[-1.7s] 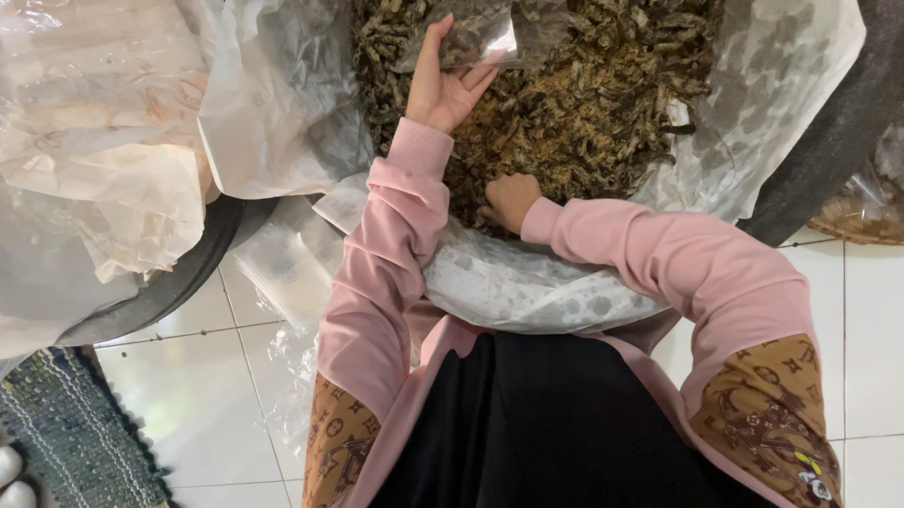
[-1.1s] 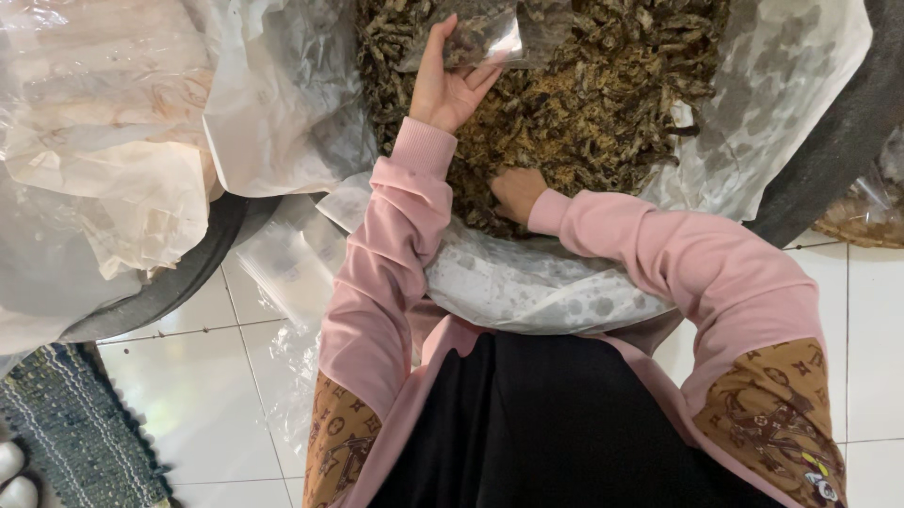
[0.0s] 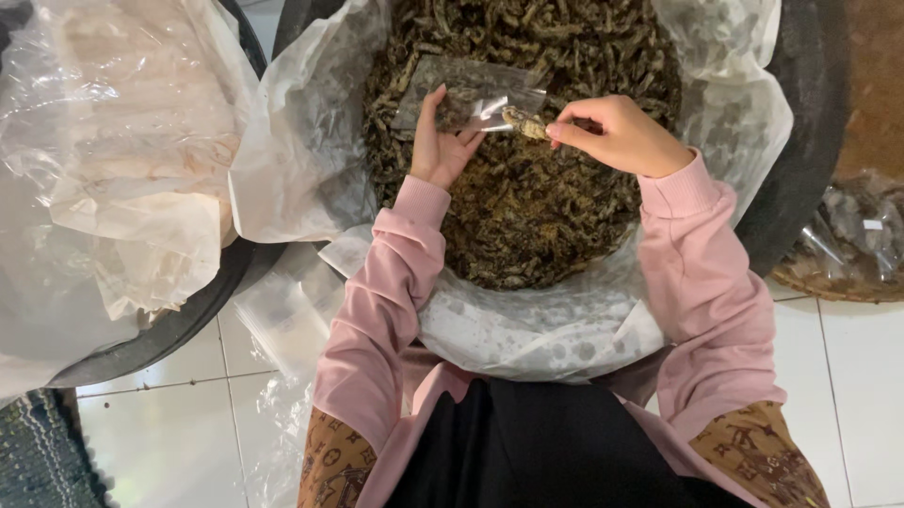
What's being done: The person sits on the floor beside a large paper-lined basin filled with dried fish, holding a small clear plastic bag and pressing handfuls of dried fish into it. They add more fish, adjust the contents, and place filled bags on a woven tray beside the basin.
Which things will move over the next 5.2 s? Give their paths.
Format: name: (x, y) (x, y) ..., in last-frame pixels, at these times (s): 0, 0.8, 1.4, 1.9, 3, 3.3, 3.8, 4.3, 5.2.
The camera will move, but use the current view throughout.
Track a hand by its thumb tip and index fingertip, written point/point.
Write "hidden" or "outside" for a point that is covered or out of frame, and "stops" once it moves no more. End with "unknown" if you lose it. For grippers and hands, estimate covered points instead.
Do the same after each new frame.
small clear plastic bag: (469, 97) (478, 77) (474, 83) (480, 94) (521, 118) (521, 114) (522, 185) (504, 175) (461, 104)
piece of dried fish: (525, 124) (486, 92) hidden hidden hidden hidden hidden hidden hidden
left hand: (436, 92)/(455, 92) (449, 80)/(479, 74) (449, 90)/(475, 79) (470, 100)/(487, 95) (515, 112)/(532, 113) (497, 103)/(516, 104) (503, 165)/(520, 168) (481, 158)/(500, 161) (426, 94)/(448, 95)
right hand: (549, 134)/(551, 144) (520, 123)/(515, 95) (519, 110)/(525, 99) (512, 115)/(517, 101) (538, 120)/(538, 104) (539, 121)/(538, 113) (571, 141)/(568, 140) (504, 33)/(500, 25) outside

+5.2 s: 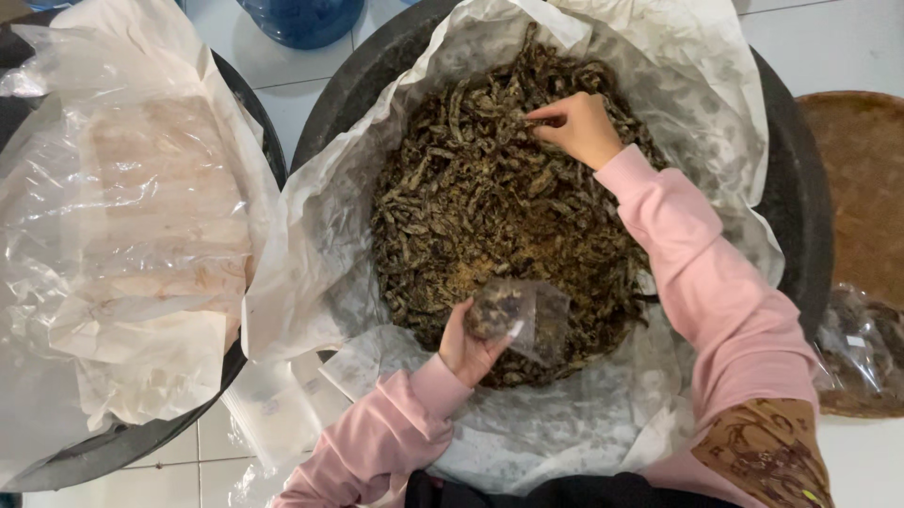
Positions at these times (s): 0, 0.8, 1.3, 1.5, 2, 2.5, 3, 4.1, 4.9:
small clear plastic bag: (517, 317) (480, 209) (491, 204) (493, 209) (496, 236) (490, 307) (489, 342) (461, 247) (505, 249)
piece of dried fish: (537, 124) (536, 220) (500, 202) hidden hidden hidden hidden hidden hidden
long piece of dried fish: hidden hidden hidden hidden hidden hidden (510, 165) (539, 246) (571, 259)
left hand: (469, 300)/(499, 300) (421, 220)/(447, 204) (442, 212)/(476, 200) (448, 212)/(485, 200) (446, 228)/(480, 218) (436, 302)/(470, 299) (440, 332)/(472, 326) (407, 268)/(438, 245) (447, 269)/(467, 257)
right hand: (540, 133)/(531, 116) (560, 231)/(545, 223) (546, 245)/(520, 220) (540, 245)/(516, 225) (550, 276)/(530, 265) (579, 234)/(575, 226) (525, 171)/(513, 166) (568, 269)/(578, 257) (607, 267)/(627, 267)

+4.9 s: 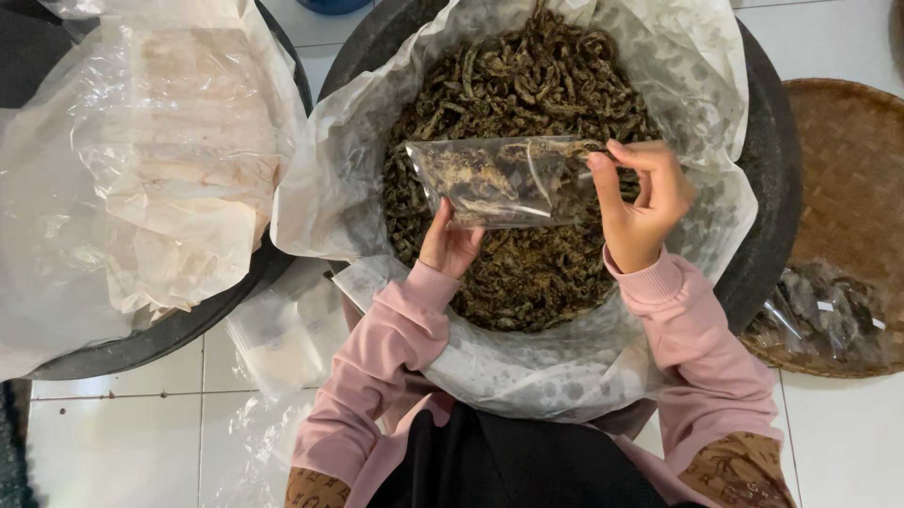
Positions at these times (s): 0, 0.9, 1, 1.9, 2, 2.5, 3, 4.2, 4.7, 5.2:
small clear plastic bag: (501, 181) (526, 209) (523, 209) (536, 223) (534, 223) (485, 234) (473, 286) (475, 239) (471, 237) (487, 214)
long piece of dried fish: (562, 148) (583, 190) (585, 193) (561, 237) (560, 239) hidden hidden hidden hidden hidden
left hand: (444, 197)/(464, 189) (497, 249)/(501, 215) (499, 248)/(499, 221) (507, 259)/(515, 216) (507, 262)/(516, 219) (429, 261)/(461, 231) (418, 289)/(462, 257) (433, 270)/(462, 255) (434, 270)/(462, 257) (445, 244)/(473, 233)
right hand: (596, 155)/(616, 152) (618, 215)/(649, 217) (617, 220)/(647, 216) (594, 246)/(581, 224) (594, 242)/(586, 222) (642, 214)/(638, 199) (600, 205)/(608, 188) (657, 164)/(656, 141) (643, 175)/(647, 160) (584, 242)/(596, 236)

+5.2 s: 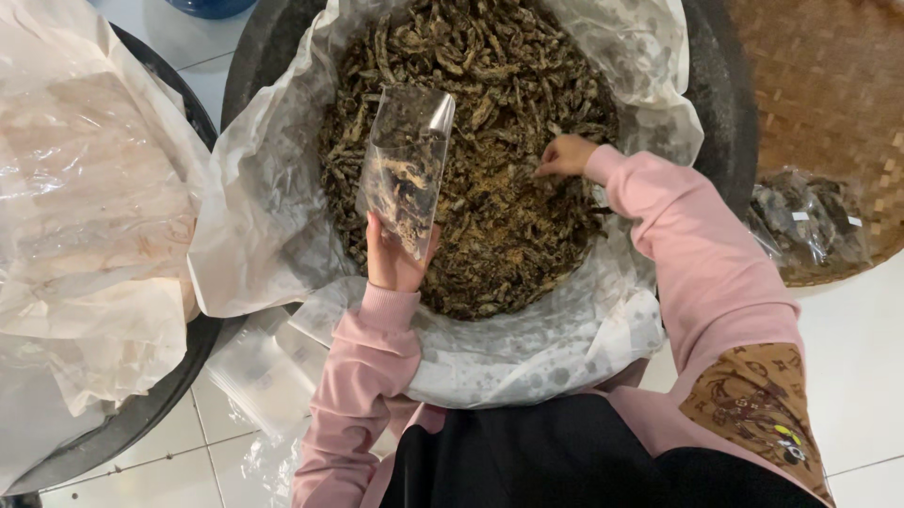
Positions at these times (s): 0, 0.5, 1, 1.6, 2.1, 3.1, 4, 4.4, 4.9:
small clear plastic bag: (407, 169) (409, 164) (445, 163) (463, 156) (499, 189) (528, 218) (509, 200) (506, 189) (495, 183)
clump of dried fish: hidden hidden (493, 90) (524, 121) (519, 166) (581, 198) hidden hidden hidden
left hand: (368, 212)/(398, 193) (372, 210)/(399, 188) (409, 202)/(424, 178) (427, 189)/(447, 175) (467, 218)/(473, 187) (485, 220)/(497, 213) (476, 197)/(491, 198) (467, 192)/(479, 189) (448, 187)/(467, 179)
right hand: (525, 176)/(538, 167) (523, 148)/(529, 149) (518, 109)/(523, 61) (536, 136)/(543, 116) (530, 154)/(524, 137) (581, 204)/(572, 191) (544, 194)/(533, 176) (559, 172)/(557, 155) (546, 163)/(559, 148)

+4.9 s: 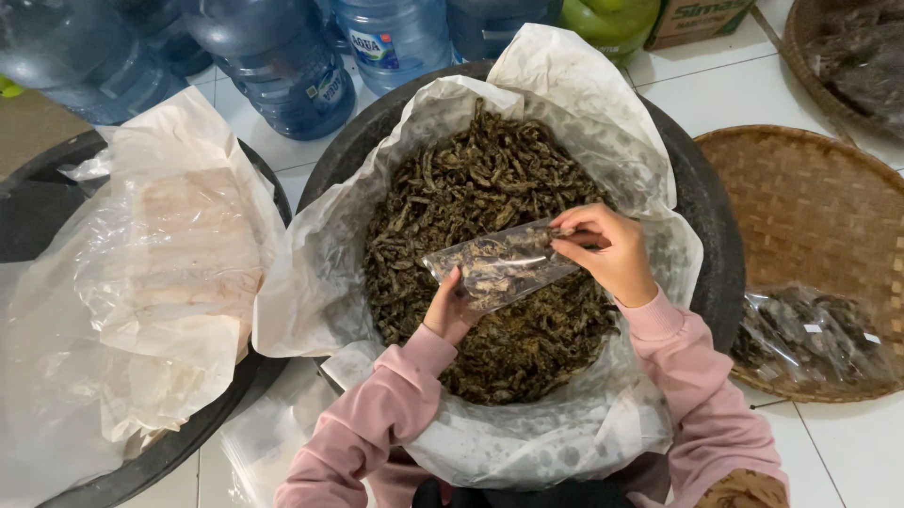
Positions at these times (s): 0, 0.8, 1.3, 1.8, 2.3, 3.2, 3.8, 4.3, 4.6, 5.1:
small clear plastic bag: (501, 265) (505, 269) (507, 276) (512, 278) (583, 318) (872, 394) (775, 374) (771, 374) (787, 412) (787, 412)
left hand: (454, 269)/(476, 266) (459, 266)/(480, 263) (464, 267)/(483, 270) (465, 269)/(489, 257) (489, 288)/(514, 284) (557, 351)/(567, 347) (509, 341)/(519, 339) (512, 339)/(521, 338) (513, 341)/(524, 340) (436, 351)/(445, 333)
right hand: (554, 243)/(567, 226) (551, 236)/(553, 231) (548, 259)/(529, 256) (552, 279)/(561, 199) (559, 309)/(563, 278) (842, 396)/(876, 396) (704, 329)/(733, 345) (675, 344)/(713, 343) (696, 370)/(715, 360) (658, 390)/(675, 394)

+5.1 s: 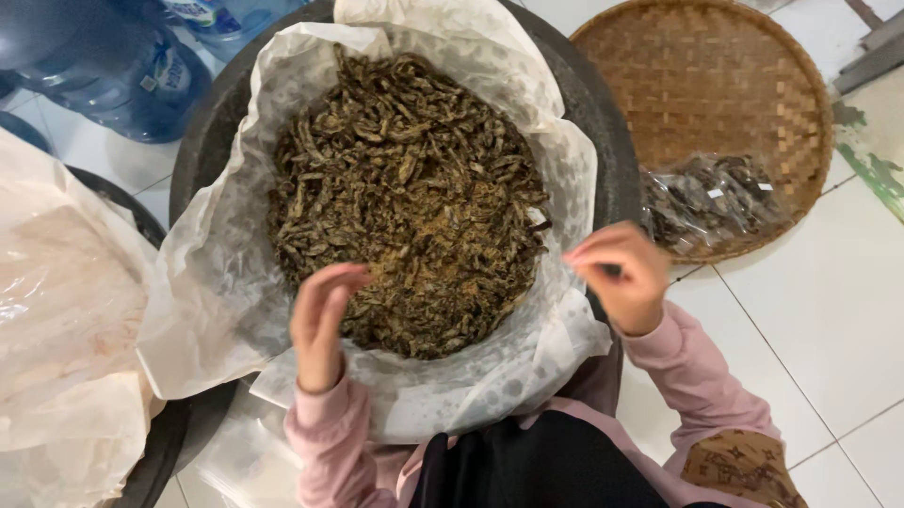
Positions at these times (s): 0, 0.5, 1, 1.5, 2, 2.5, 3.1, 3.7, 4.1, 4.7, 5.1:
small clear plastic bag: hidden hidden hidden hidden hidden (407, 326) (445, 227) (442, 250) (442, 228) (447, 223) (404, 149)
left hand: (340, 297)/(347, 275) (331, 423)/(301, 422) (350, 419)/(320, 413) (347, 436)/(326, 430) (306, 446)/(292, 444) (394, 351)/(383, 336) (442, 214)/(428, 207) (417, 201)/(418, 200) (410, 202)/(410, 198) (424, 200)/(400, 177) (424, 218)/(399, 174)
right hand: (571, 259)/(584, 256) (434, 394)/(411, 393) (446, 365)/(424, 365) (446, 367)/(425, 366) (440, 367)/(421, 365) (433, 318)/(423, 308) (457, 184)/(453, 181) (449, 192)/(444, 192) (455, 185)/(443, 194) (440, 201)/(437, 198) (469, 165)/(455, 161)

